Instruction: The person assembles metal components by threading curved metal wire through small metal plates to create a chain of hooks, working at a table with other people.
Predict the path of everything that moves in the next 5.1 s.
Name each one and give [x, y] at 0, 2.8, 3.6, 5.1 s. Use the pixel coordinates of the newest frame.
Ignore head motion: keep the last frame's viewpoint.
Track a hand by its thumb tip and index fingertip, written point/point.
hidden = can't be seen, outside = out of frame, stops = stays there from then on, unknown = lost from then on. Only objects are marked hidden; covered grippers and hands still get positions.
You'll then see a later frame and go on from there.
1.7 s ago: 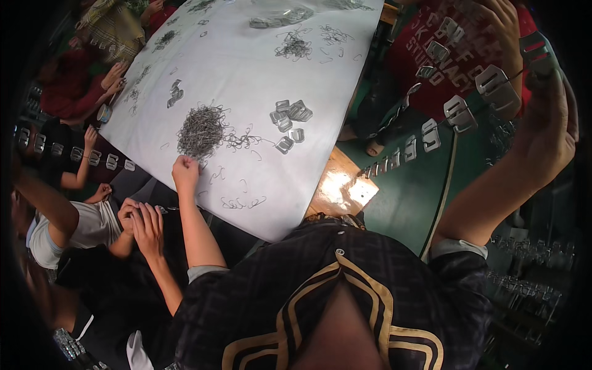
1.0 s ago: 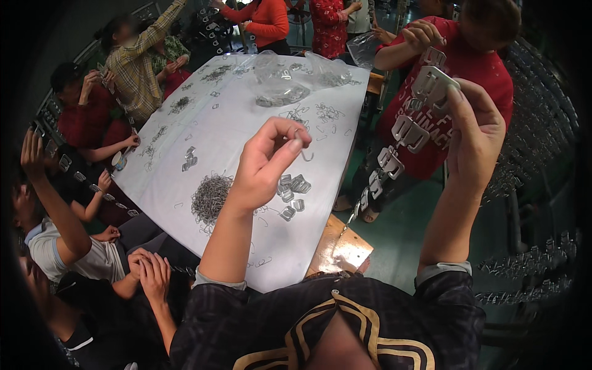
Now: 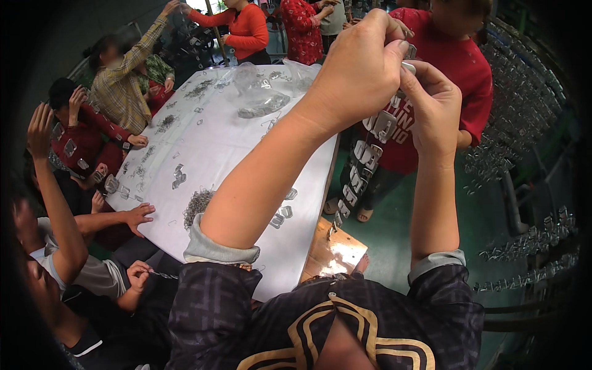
chain of metal plates and hooks: [364, 157] hidden [443, 148] [443, 148]
curved wire hook: hidden hidden [227, 225] [318, 233]
left hand: [405, 41]/[394, 37] [321, 232]/[320, 228] [227, 227]/[227, 225] [318, 237]/[319, 233]

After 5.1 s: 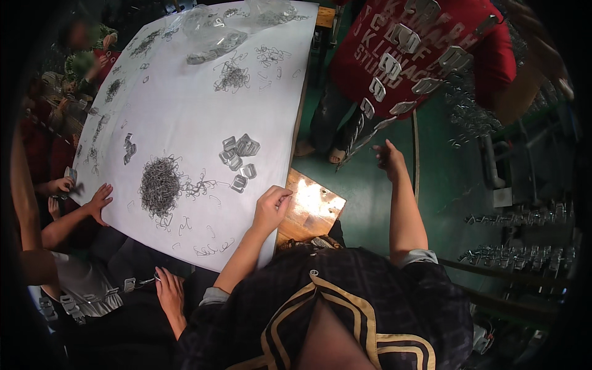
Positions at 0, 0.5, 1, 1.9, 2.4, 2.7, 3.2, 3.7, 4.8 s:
right hand: [386, 141]/[374, 148] [375, 177]/[369, 172] [377, 180]/[372, 173] [371, 158]/[371, 128] [396, 109]/[414, 51] [414, 64]/[437, 2] [406, 166]/[403, 161] [398, 169]/[396, 163] [460, 140]/[465, 125]

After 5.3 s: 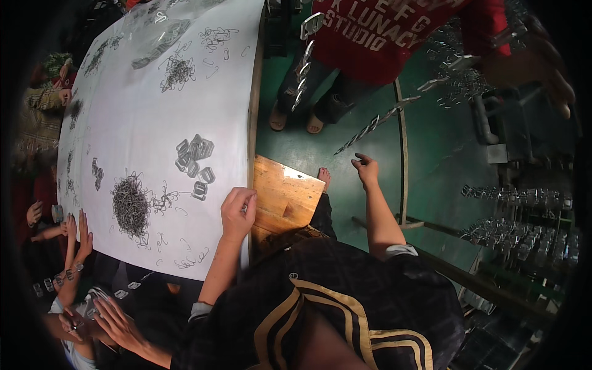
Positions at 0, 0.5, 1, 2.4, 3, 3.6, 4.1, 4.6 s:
chain of metal plates and hooks: [405, 102] [395, 97] [390, 86] [405, 101] [423, 111] [480, 119] stops
slotted metal plate: hidden hidden hidden [332, 158] [334, 162] [337, 171] [268, 192] [278, 202]
left hand: [253, 197]/[254, 195] [252, 197]/[254, 195] [253, 197]/[254, 195] [254, 197]/[256, 196] [256, 196]/[257, 195] [296, 195]/[296, 189] [260, 201]/[256, 197] [254, 202]/[251, 200]
right hand: [352, 161]/[356, 155] [327, 148]/[330, 144] [328, 145]/[337, 143] [340, 159]/[343, 156] [345, 167]/[349, 164] [345, 170]/[347, 165] [267, 196]/[263, 189] [264, 200]/[263, 194]

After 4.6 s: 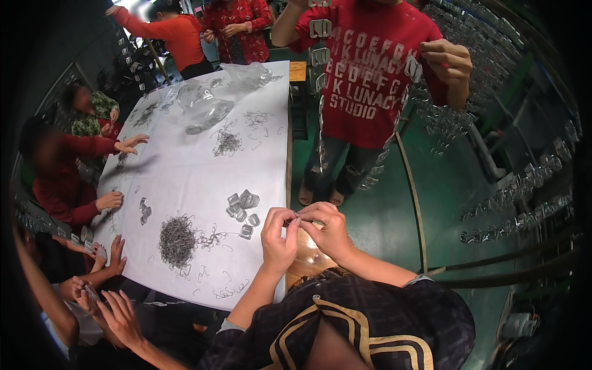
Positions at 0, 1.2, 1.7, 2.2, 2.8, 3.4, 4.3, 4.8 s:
chain of metal plates and hooks: [393, 134] [406, 124] [401, 127] [394, 125] [383, 129] [399, 83] stops
slotted metal plate: [312, 221] [344, 198] [365, 199] [356, 200] [352, 205] [323, 226] [272, 250] [289, 249]
slotted metal plate: hidden hidden hidden hidden hidden hidden [252, 201] [284, 225]
left hand: [296, 219]/[294, 217] [338, 190]/[339, 188] [361, 192]/[359, 190] [354, 195]/[352, 190] [348, 210]/[347, 208] [319, 227]/[317, 224] [265, 253]/[265, 250] [282, 251]/[282, 248]
right hand: [302, 222]/[301, 217] [386, 179]/[371, 168] [369, 186]/[365, 189] [364, 187]/[359, 188] [355, 203]/[356, 190] [353, 231]/[357, 222] [265, 213]/[262, 208] [287, 231]/[287, 216]

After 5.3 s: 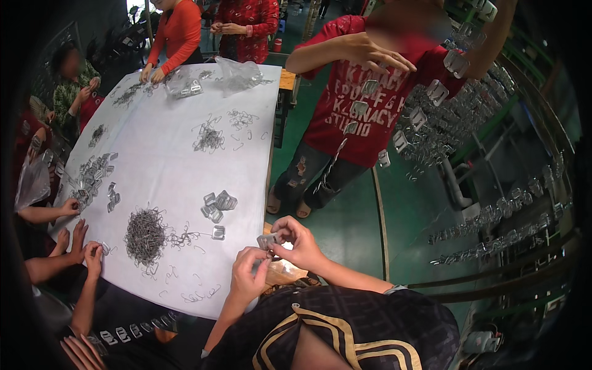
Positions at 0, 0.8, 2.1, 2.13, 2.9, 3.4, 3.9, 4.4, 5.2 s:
slotted metal plate: [267, 240] [272, 236] [384, 191] [383, 192] [285, 241] [252, 244] [236, 243] [229, 238] [221, 238]
curved wire hook: hidden hidden hidden hidden hidden hidden [151, 261] [217, 236] [213, 230]
left hand: [266, 260]/[264, 257] [270, 251]/[268, 249] [368, 198]/[368, 192] [367, 199]/[368, 191] [167, 271]/[166, 270] [156, 269]/[156, 270] [157, 263]/[157, 264] [219, 238]/[220, 237] [214, 235]/[215, 235]
right hand: [270, 247]/[273, 231] [276, 240]/[276, 227] [385, 200]/[387, 199] [383, 201]/[386, 199] [285, 244]/[282, 232] [253, 249]/[247, 235] [238, 246]/[235, 237] [232, 242]/[226, 231] [223, 203]/[224, 193]

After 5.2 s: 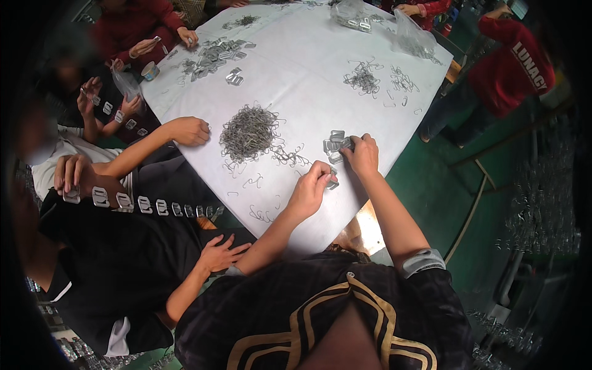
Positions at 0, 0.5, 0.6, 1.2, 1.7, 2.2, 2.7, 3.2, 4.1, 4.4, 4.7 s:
curved wire hook: [331, 171] [332, 166] [334, 163] [324, 166] [318, 169] [318, 169] hidden hidden hidden hidden hidden
slotted metal plate: [347, 144] [342, 147] [343, 149] [347, 160] [359, 160] [362, 161] [348, 165] [352, 152] hidden hidden hidden
curved wire hook: hidden hidden hidden hidden hidden [281, 128] [334, 150] [318, 133] [324, 151] [319, 145] [325, 138]
slotted metal plate: hidden hidden hidden hidden hidden hidden hidden [334, 137] [333, 131] [333, 125] [331, 130]
left hand: [327, 175]/[327, 175] [329, 169]/[328, 168] [331, 167]/[329, 166] [319, 166]/[317, 166] [280, 140]/[276, 140] [284, 134]/[281, 134] [334, 155]/[332, 154] [319, 141]/[315, 142] [325, 155]/[322, 154] [318, 150]/[315, 149] [324, 145]/[321, 143]
right hand: [347, 148]/[354, 139] [345, 152]/[348, 145] [344, 154]/[349, 146] [347, 163]/[354, 155] [357, 163]/[364, 158] [356, 165]/[362, 160] [346, 165]/[352, 160] [349, 160]/[356, 148] [339, 139]/[345, 132] [338, 128]/[337, 127] [339, 138]/[334, 134]

